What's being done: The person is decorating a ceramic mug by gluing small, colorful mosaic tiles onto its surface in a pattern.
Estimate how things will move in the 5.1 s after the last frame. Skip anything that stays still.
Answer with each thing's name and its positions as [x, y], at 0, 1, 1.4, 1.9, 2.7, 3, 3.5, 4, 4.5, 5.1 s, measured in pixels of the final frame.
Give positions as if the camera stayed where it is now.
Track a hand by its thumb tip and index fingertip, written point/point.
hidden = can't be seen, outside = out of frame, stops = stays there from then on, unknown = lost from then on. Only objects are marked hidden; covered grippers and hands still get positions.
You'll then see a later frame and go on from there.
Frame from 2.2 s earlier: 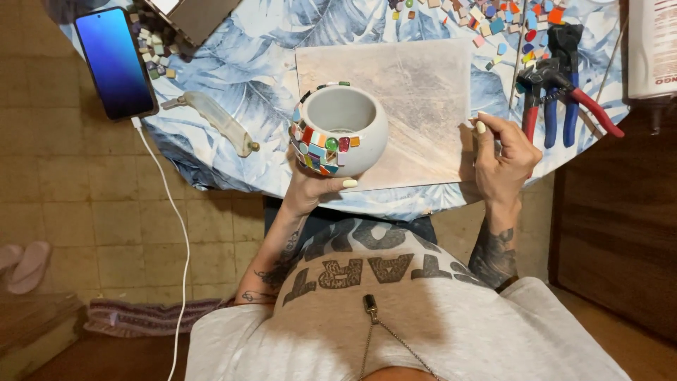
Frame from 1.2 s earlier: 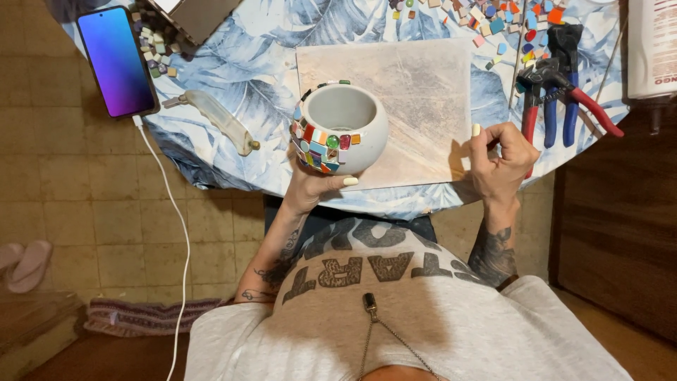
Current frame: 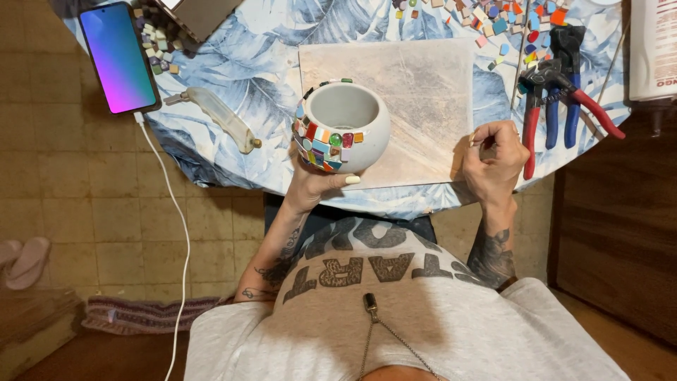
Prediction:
small yellow mosaic tile: [399, 14] [399, 14] [399, 14] [399, 14] [399, 14] [399, 14] [399, 14] [385, 61] [366, 126] [365, 130]
left hand: [359, 178]/[347, 139] [361, 180]/[345, 135] [356, 179]/[343, 130] [357, 178]/[342, 126] [354, 179]/[342, 134] [351, 178]/[341, 127] [354, 176]/[338, 124] [354, 177]/[344, 128] stops
right hand: [480, 139]/[478, 143] [382, 147]/[384, 145] [371, 145]/[371, 149] [374, 143]/[370, 147] [408, 121]/[412, 114] [414, 33]/[415, 28] [408, 18]/[409, 12] [406, 10]/[410, 9] [366, 126]/[374, 115] [362, 127]/[366, 112]

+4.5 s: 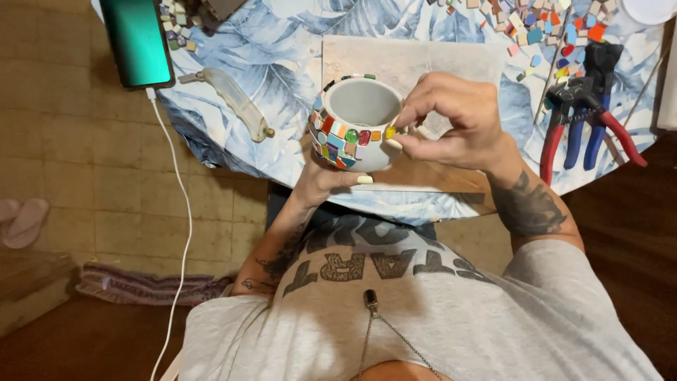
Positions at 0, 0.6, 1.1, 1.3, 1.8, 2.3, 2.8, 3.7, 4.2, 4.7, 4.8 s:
left hand: [369, 179]/[365, 129] [371, 179]/[364, 129] [370, 180]/[364, 130] [370, 179]/[363, 130] [369, 178]/[363, 130] [367, 176]/[363, 133] [370, 179]/[365, 135] [380, 193]/[376, 144] [371, 181]/[368, 135] stops
right hand: [391, 133]/[401, 123] [387, 135]/[394, 120] [392, 133]/[391, 128] [392, 134]/[389, 128] [392, 133]/[391, 131] [394, 132]/[394, 132] [424, 139]/[419, 130] [405, 141]/[404, 146] [397, 142]/[400, 131] [399, 136]/[397, 133] [399, 136]/[397, 133]

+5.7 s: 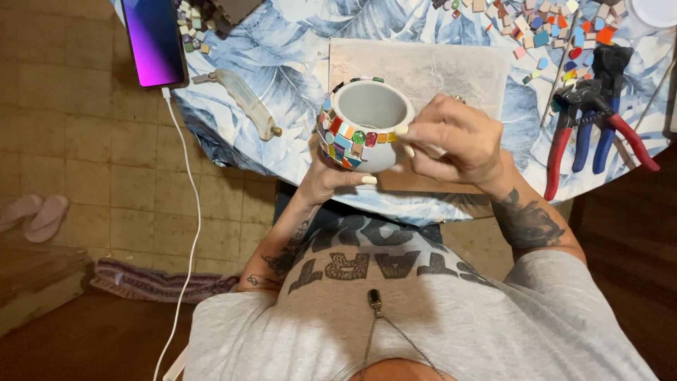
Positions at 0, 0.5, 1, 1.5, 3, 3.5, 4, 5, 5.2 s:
round gray ceramic pot with mosaic tiles: [365, 124] [364, 123] [366, 125] [365, 123] [362, 124] [359, 122] [357, 118] stops
small yellow mosaic tile: [391, 137] [390, 135] [393, 139] [391, 137] [389, 125] [386, 115] stops
left hand: [372, 179]/[368, 131] [375, 179]/[370, 127] [373, 178]/[368, 125] [376, 182]/[370, 128] [375, 176]/[365, 126] [376, 168]/[360, 117] stops
right hand: [406, 140]/[404, 135] [408, 135]/[406, 143] [404, 141]/[404, 134] [399, 136]/[396, 131] [440, 43]/[430, 54] [448, 34]/[441, 58] outside/[534, 1] outside/[522, 1] outside/[515, 4]

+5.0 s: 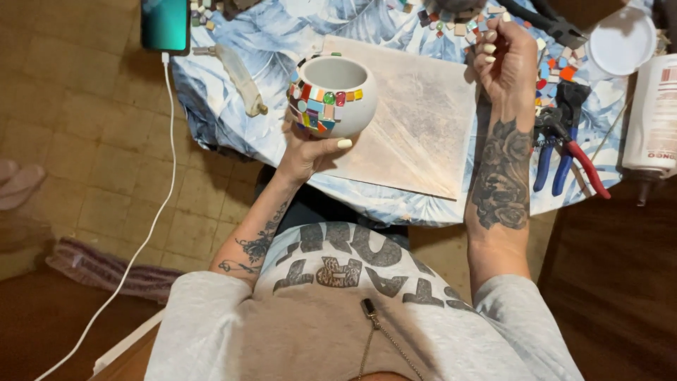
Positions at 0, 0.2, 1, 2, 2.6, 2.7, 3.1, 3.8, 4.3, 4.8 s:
dark rectangular mosaic tile: [424, 18] [424, 18] [423, 13] [356, 116] [356, 113] [358, 112] [360, 112] [417, 116] [384, 107] [372, 110]
left hand: [345, 142]/[339, 100] [346, 144]/[338, 99] [341, 142]/[335, 99] [344, 141]/[341, 123] [345, 143]/[336, 109] [348, 145]/[336, 108] [347, 147]/[335, 108] [353, 141]/[342, 104] stops
right hand: [498, 22]/[491, 27] [492, 24]/[485, 28] [424, 21]/[435, 15] [368, 115]/[363, 117] [366, 110]/[362, 118] [367, 109]/[363, 119] [369, 108]/[367, 120] [423, 110]/[420, 117] [397, 108]/[399, 102] [387, 110]/[389, 108]

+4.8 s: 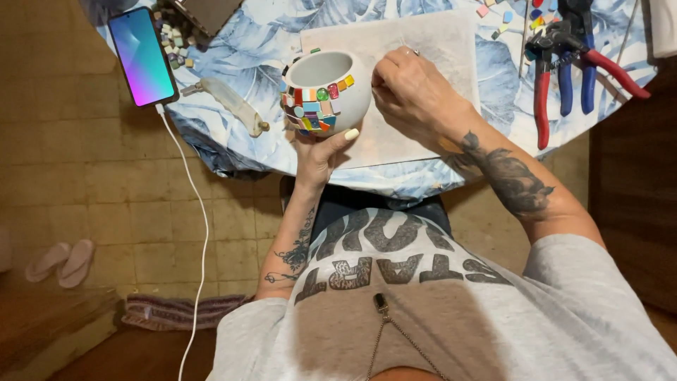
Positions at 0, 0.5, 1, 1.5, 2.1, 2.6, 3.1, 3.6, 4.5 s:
small yellow mosaic tile: [349, 80] [344, 80] [345, 81] [347, 82] [347, 82] [348, 81] [342, 81] [335, 78] [345, 82]
dark rectangular mosaic tile: [366, 90] [352, 101] [342, 102] [342, 97] [340, 96] [340, 95] [340, 96] [335, 93] [339, 104]
left hand: [353, 132]/[333, 94] [347, 132]/[327, 101] [348, 132]/[331, 104] [351, 130]/[332, 99] [352, 131]/[332, 100] [351, 134]/[331, 101] [350, 135]/[331, 100] [345, 138]/[330, 107] [352, 135]/[338, 100]
right hand: [380, 84]/[383, 81] [360, 99]/[354, 98] [356, 98]/[347, 100] [352, 94]/[368, 91] [347, 96]/[365, 95] [348, 96]/[364, 95] [344, 99]/[361, 97] [339, 104]/[351, 91] [345, 104]/[354, 98]

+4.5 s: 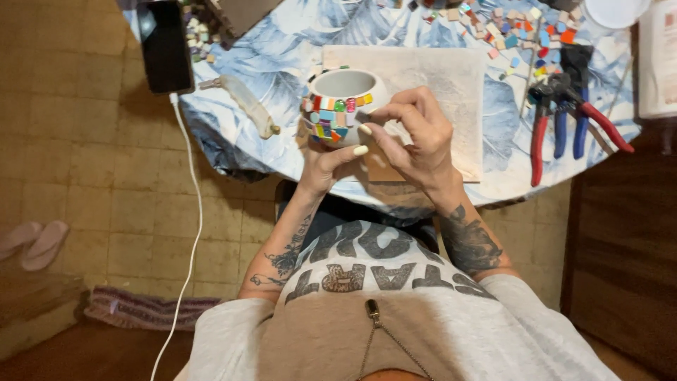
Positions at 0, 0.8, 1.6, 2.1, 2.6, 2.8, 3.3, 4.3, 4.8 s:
round gray ceramic pot with mosaic tiles: [343, 108] [353, 106] [331, 110] [321, 115] [316, 115] [316, 114] [321, 114] [341, 106] [344, 103]
small yellow mosaic tile: [368, 98] [372, 101] [363, 100] [355, 104] [349, 103] [349, 103] [352, 104] [359, 99] [363, 101]
dark rectangular mosaic tile: [363, 117] [485, 119] [485, 119] [485, 119] [485, 119] [485, 119] [485, 119] [485, 119] [487, 113]
white glue bottle with brown nozzle: [658, 64] hidden [555, 124] [519, 137] [524, 131] [532, 129] [532, 116] [614, 74] [652, 54]
left hand: [369, 148]/[359, 114] [371, 146]/[351, 102] [349, 154]/[345, 120] [348, 159]/[334, 122] [348, 160]/[336, 129] [346, 154]/[332, 123] [346, 156]/[330, 121] [360, 147]/[337, 105] [359, 155]/[350, 116]

